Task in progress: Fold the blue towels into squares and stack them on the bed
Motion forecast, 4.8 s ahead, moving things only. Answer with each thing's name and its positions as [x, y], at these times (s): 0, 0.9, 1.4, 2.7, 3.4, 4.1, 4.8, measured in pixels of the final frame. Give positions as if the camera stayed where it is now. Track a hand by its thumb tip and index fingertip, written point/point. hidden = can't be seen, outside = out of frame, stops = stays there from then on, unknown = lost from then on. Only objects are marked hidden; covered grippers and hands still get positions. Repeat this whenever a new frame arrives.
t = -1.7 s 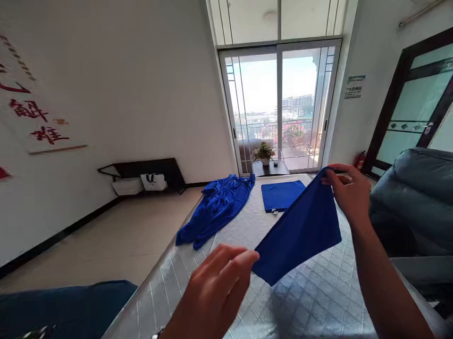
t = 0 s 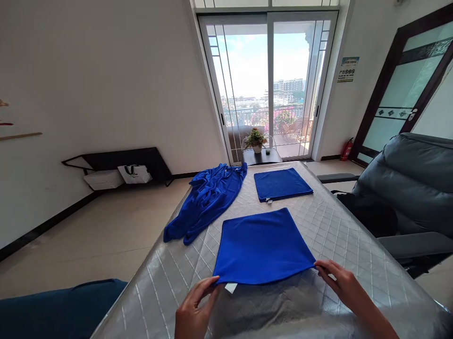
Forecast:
blue square towel: [260, 246] [266, 212] [268, 241] [265, 249] stops
left hand: [220, 288]/[218, 280] [210, 190]/[209, 187] [231, 279]/[232, 278] [221, 288]/[224, 289] [303, 267]/[298, 246] [236, 288]/[229, 268] [277, 244]/[269, 228]
right hand: [320, 272]/[312, 265] [322, 182]/[316, 179] [318, 267]/[311, 267] [294, 261]/[293, 246] [296, 266]/[296, 248] [292, 254]/[294, 237] [288, 240]/[291, 226]

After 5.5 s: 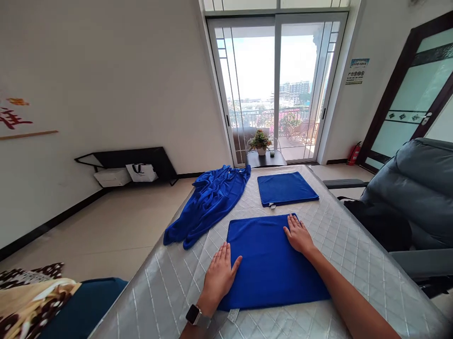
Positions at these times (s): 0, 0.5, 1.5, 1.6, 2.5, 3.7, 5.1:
left hand: [239, 254]/[230, 242] [299, 226]/[295, 216] [245, 229]/[237, 219] [245, 229]/[237, 219] [245, 229]/[237, 219] [293, 224]/[288, 214] [245, 227]/[236, 217]

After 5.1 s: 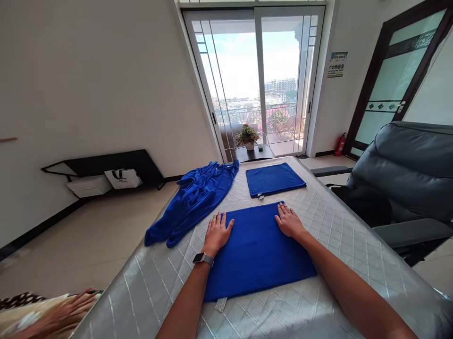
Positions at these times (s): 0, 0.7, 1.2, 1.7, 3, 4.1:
left hand: [232, 222]/[224, 213] [271, 225]/[263, 214] [231, 234]/[221, 223] [231, 234]/[221, 223] [234, 257]/[225, 239] [245, 247]/[238, 230]
right hand: [276, 215]/[278, 205] [276, 215]/[279, 205] [276, 215]/[279, 205] [279, 225]/[282, 213] [278, 224]/[282, 212] [274, 212]/[277, 202]

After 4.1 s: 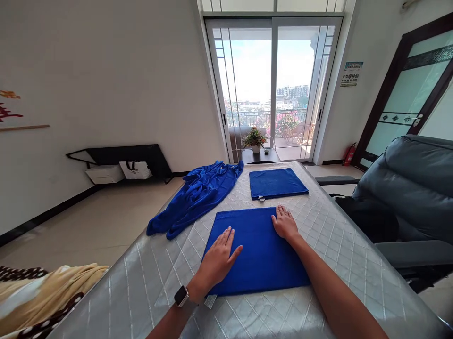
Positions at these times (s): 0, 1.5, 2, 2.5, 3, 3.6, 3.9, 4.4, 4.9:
left hand: [240, 248]/[235, 230] [231, 220]/[223, 212] [231, 219]/[223, 211] [238, 217]/[230, 209] [270, 232]/[264, 219] [228, 233]/[218, 222] [228, 232]/[217, 223] [250, 240]/[245, 223] [267, 256]/[263, 236]
right hand: [273, 215]/[277, 206] [273, 220]/[277, 210] [273, 219]/[278, 209] [272, 219]/[278, 209] [273, 219]/[279, 209] [273, 219]/[278, 209] [276, 226]/[280, 215] [279, 239]/[283, 225] [279, 239]/[283, 225]

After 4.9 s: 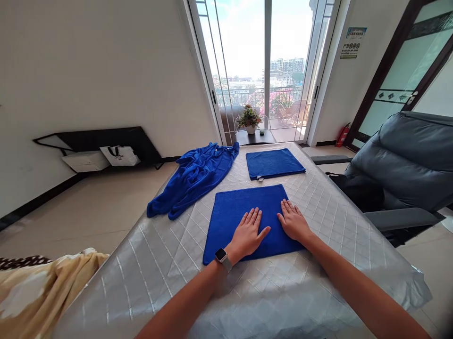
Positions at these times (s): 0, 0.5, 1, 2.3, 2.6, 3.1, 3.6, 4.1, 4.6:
left hand: [268, 229]/[262, 212] [232, 241]/[223, 222] [254, 240]/[248, 219] [225, 257]/[210, 239] [274, 227]/[266, 212] [242, 218]/[231, 207] [226, 219]/[216, 208] [225, 216]/[214, 205] [281, 195]/[273, 189]
right hand: [278, 214]/[281, 202] [279, 217]/[282, 204] [281, 234]/[283, 218] [275, 212]/[279, 200] [277, 213]/[280, 202] [276, 213]/[279, 201] [274, 199]/[277, 190] [270, 194]/[274, 186] [273, 196]/[273, 187]

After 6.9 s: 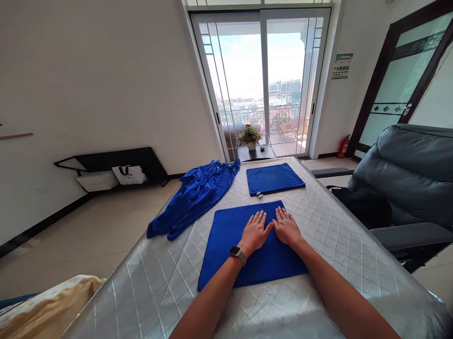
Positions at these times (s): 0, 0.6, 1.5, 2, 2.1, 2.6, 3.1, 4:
left hand: [272, 224]/[268, 213] [226, 230]/[218, 220] [283, 238]/[279, 222] [238, 246]/[231, 231] [229, 248]/[222, 233] [229, 250]/[220, 234] [292, 254]/[289, 233] [224, 278]/[214, 255]
right hand: [274, 220]/[277, 209] [275, 219]/[279, 209] [277, 231]/[279, 218] [275, 230]/[279, 217] [275, 230]/[279, 217] [277, 252]/[281, 234] [283, 254]/[281, 235] [276, 242]/[282, 227]

